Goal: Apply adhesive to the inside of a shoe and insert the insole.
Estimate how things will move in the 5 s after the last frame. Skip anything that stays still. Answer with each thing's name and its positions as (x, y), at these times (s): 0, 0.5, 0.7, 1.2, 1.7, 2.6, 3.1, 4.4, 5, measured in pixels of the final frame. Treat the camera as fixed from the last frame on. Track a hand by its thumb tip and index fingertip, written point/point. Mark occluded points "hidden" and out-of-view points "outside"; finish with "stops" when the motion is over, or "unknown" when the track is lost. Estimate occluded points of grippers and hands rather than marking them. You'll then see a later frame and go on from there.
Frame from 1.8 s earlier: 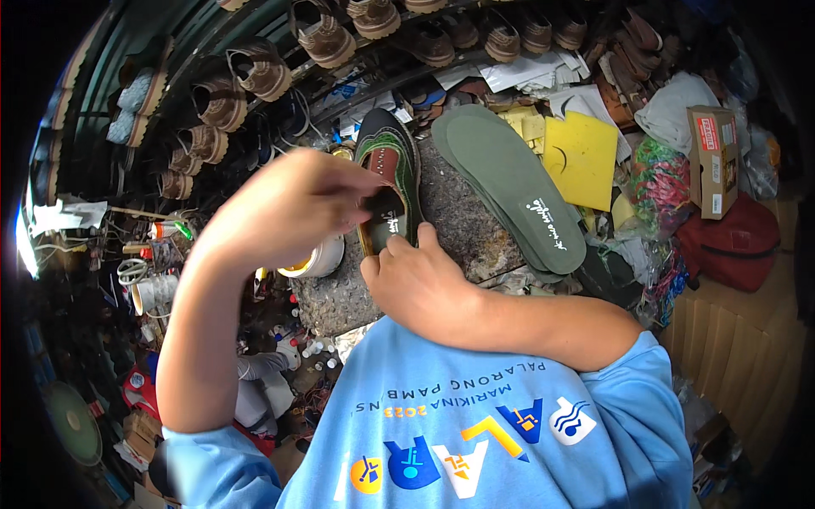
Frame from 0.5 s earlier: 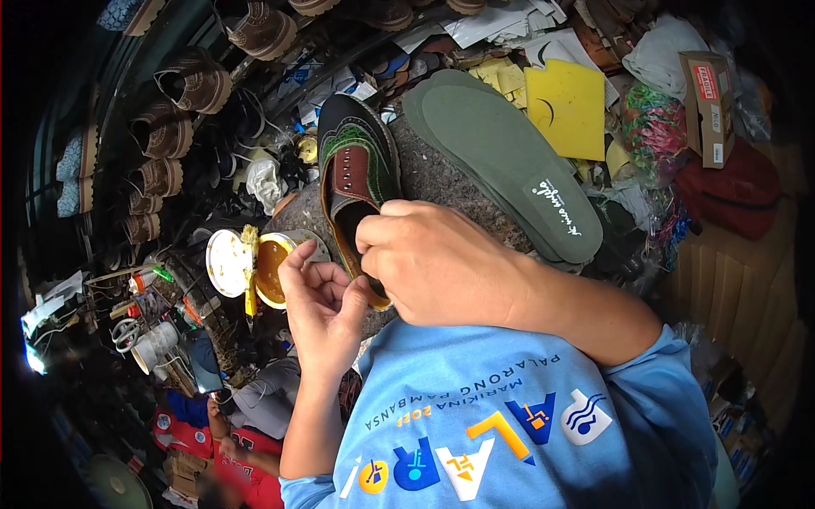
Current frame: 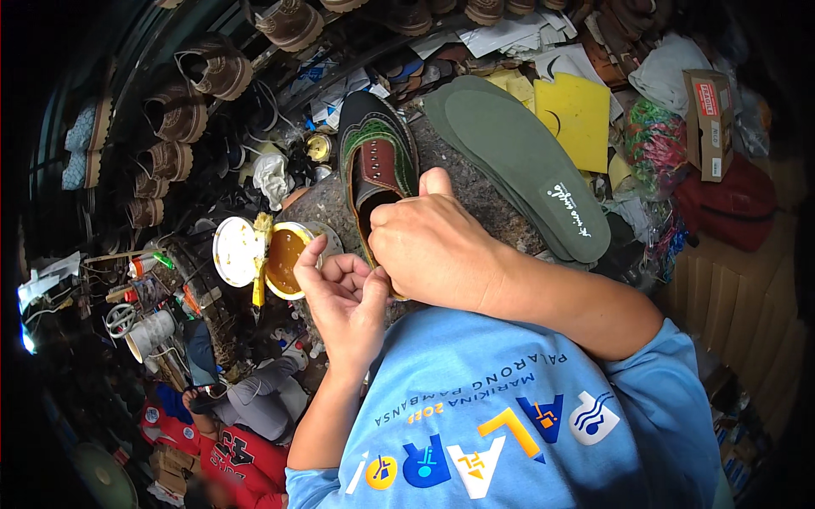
left hand: (378, 271)/(323, 236) (388, 270)/(337, 235) (392, 268)/(341, 233) (388, 265)/(341, 230) (388, 263)/(341, 230) (381, 262)/(318, 222) (376, 245)/(294, 188) (408, 333)/(411, 311) (425, 313)/(442, 295)
right hand: (385, 265)/(398, 262) (387, 253)/(402, 253) (390, 245)/(406, 250) (388, 246)/(403, 245) (390, 251)/(407, 243) (389, 243)/(385, 234) (400, 249)/(375, 234) (418, 268)/(401, 253) (418, 240)/(421, 236)

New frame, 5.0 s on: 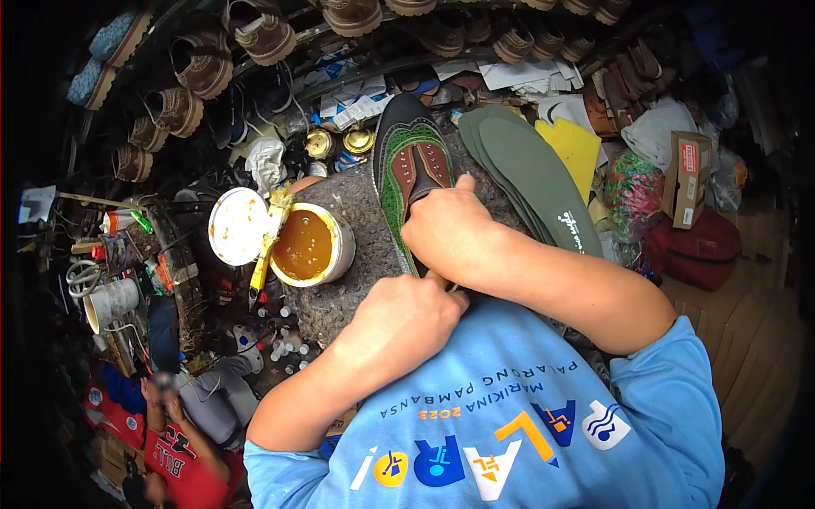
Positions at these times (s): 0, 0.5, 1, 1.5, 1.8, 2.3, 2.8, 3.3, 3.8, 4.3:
green and brown brogue shoe: (414, 176) (420, 177) (400, 180) (391, 173) (391, 171) (411, 173) (393, 183) (393, 184) (412, 201) (404, 195)
left hand: (437, 314)/(451, 299) (398, 290)/(406, 247) (402, 245)/(407, 233) (391, 224)/(388, 229) (376, 237)/(371, 241) (387, 248)/(404, 223) (425, 312)/(413, 300) (408, 292)/(397, 269) (353, 284)/(337, 239) (409, 297)/(392, 273)
right hand: (432, 245)/(432, 242) (455, 301)/(447, 278) (426, 305)/(425, 303) (420, 288)/(417, 281) (411, 291)/(407, 282) (423, 289)/(420, 282) (432, 254)/(435, 254) (433, 255)/(437, 252) (471, 256)/(458, 244) (474, 282)/(474, 278)

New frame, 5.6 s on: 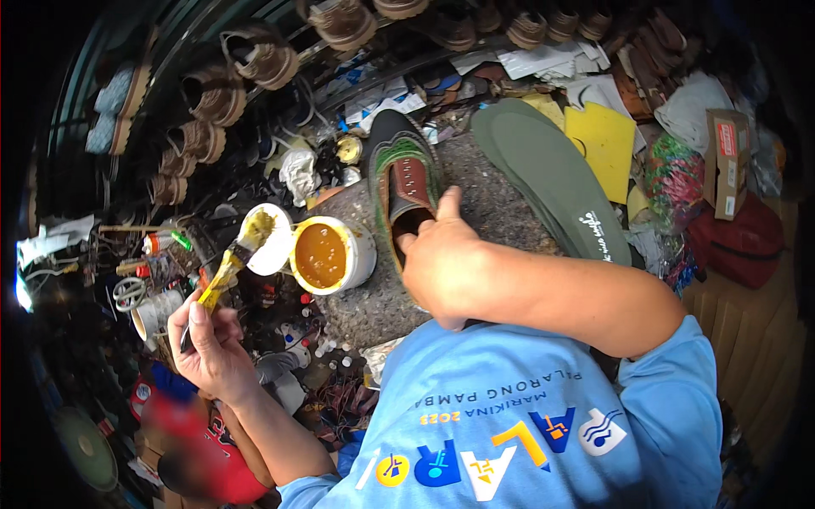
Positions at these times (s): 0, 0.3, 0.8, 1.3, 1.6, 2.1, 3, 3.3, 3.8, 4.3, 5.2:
green and brown brogue shoe: (405, 193) (413, 196) (416, 199) (407, 216) (414, 216) (402, 214) (403, 215) (413, 219) (415, 217) (406, 216) (403, 216)
yellow-handled glue brush: (229, 268) (272, 276) (295, 300) (138, 308) (153, 325) (415, 269) (409, 268) (405, 258) (418, 256) (414, 271) (394, 259)
left hand: (190, 307)/(196, 294) (261, 275)/(261, 278) (247, 278)/(259, 288) (115, 354)/(137, 355) (129, 367)/(134, 348) (419, 293)/(416, 283) (399, 290)/(405, 281) (414, 286)/(409, 272) (418, 283)/(415, 278) (399, 289)/(407, 282) (386, 261)/(396, 248)
right hand: (462, 311)/(440, 272) (469, 300)/(448, 278) (470, 306)/(463, 288) (428, 200)/(413, 189) (434, 195)/(415, 194) (413, 199)/(398, 204) (406, 203)/(387, 208) (402, 209)/(390, 210) (401, 206)/(389, 208) (408, 204)/(390, 209) (414, 201)/(397, 207)

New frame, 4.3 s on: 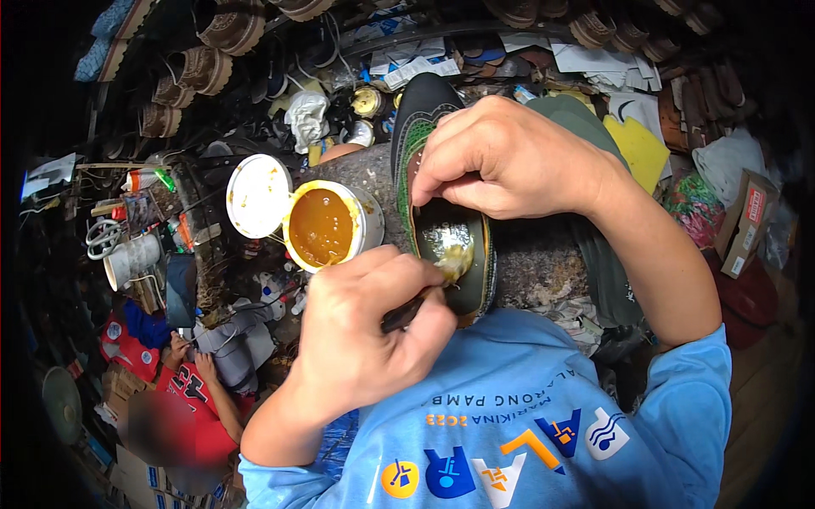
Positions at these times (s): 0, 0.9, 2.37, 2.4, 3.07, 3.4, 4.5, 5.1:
green and brown brogue shoe: (443, 204) (433, 204) (468, 213) (472, 213) (501, 220) (496, 223) (468, 212) (494, 220)
yellow-handled glue brush: (442, 274) (396, 252) (421, 297) (424, 299) (469, 271) (449, 245) (451, 261) (471, 269)
left hand: (420, 292)/(432, 285) (410, 255)/(424, 241) (418, 312)/(437, 300) (418, 312)/(437, 302) (407, 329)/(429, 302) (406, 304)/(434, 274) (430, 326)/(445, 300) (441, 303)/(438, 287)
right hand: (449, 190)/(424, 190) (458, 189)/(435, 190) (442, 194)/(421, 192) (441, 193)/(419, 192) (437, 185)/(408, 194) (434, 188)/(406, 195) (440, 186)/(416, 188) (434, 183)/(407, 188)

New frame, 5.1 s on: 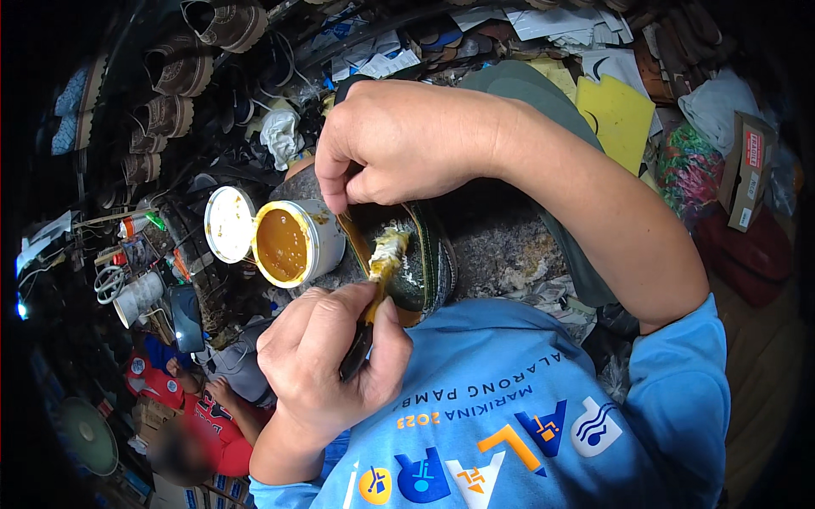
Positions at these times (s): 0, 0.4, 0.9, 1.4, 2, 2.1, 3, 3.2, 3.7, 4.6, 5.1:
green and brown brogue shoe: (397, 219) (386, 215) (383, 219) (403, 223) (385, 207) (377, 216) hidden hidden hidden hidden hidden
yellow-handled glue brush: (379, 274) (382, 281) (344, 288) (368, 229) (211, 262) (258, 244) (184, 366) (184, 366) (184, 366) (268, 239) (201, 299)
left hand: (381, 306)/(371, 292) (380, 308)/(372, 318) (339, 304)/(372, 288) (323, 297)/(358, 281) (227, 318)/(211, 305) (271, 292)/(256, 279) (139, 213)/(87, 213) unknown
right hand: (362, 188)/(341, 197) (360, 190)/(339, 198) (369, 193)/(347, 196) (363, 192)/(342, 202) (409, 195)/(393, 202) (411, 210)/(391, 217) unknown

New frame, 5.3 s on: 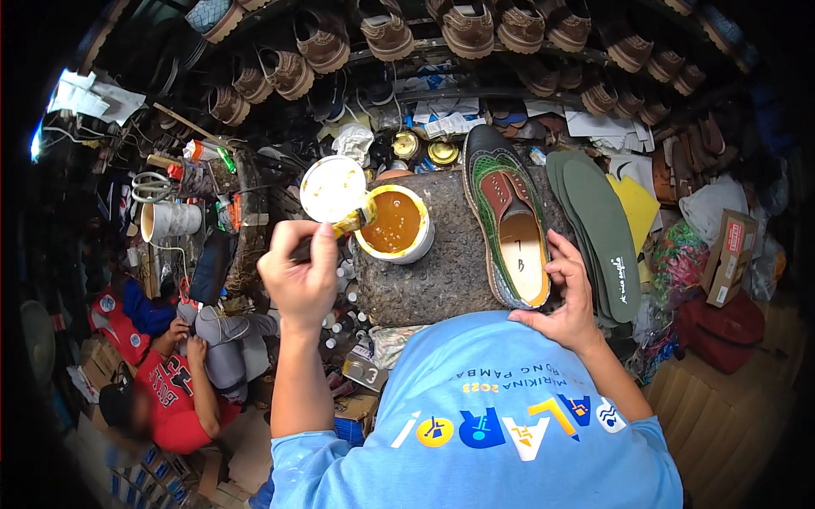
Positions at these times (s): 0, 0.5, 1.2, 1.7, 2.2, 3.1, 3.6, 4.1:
yellow-handled glue brush: (337, 228) (351, 230) (293, 254) (143, 187) (370, 271) (515, 215) stops
left hand: (323, 226)/(322, 233) (332, 221)/(333, 235) (269, 236)/(271, 251) (81, 239)/(98, 233) (280, 322)/(302, 265) (507, 235)/(507, 230) (501, 230)/(497, 231) (506, 218)/(502, 218)
right hand: (511, 318)/(545, 264) (529, 308)/(564, 264) (516, 309)/(542, 271) (529, 311)/(534, 244) (514, 304)/(529, 243) (520, 316)/(541, 250) stops

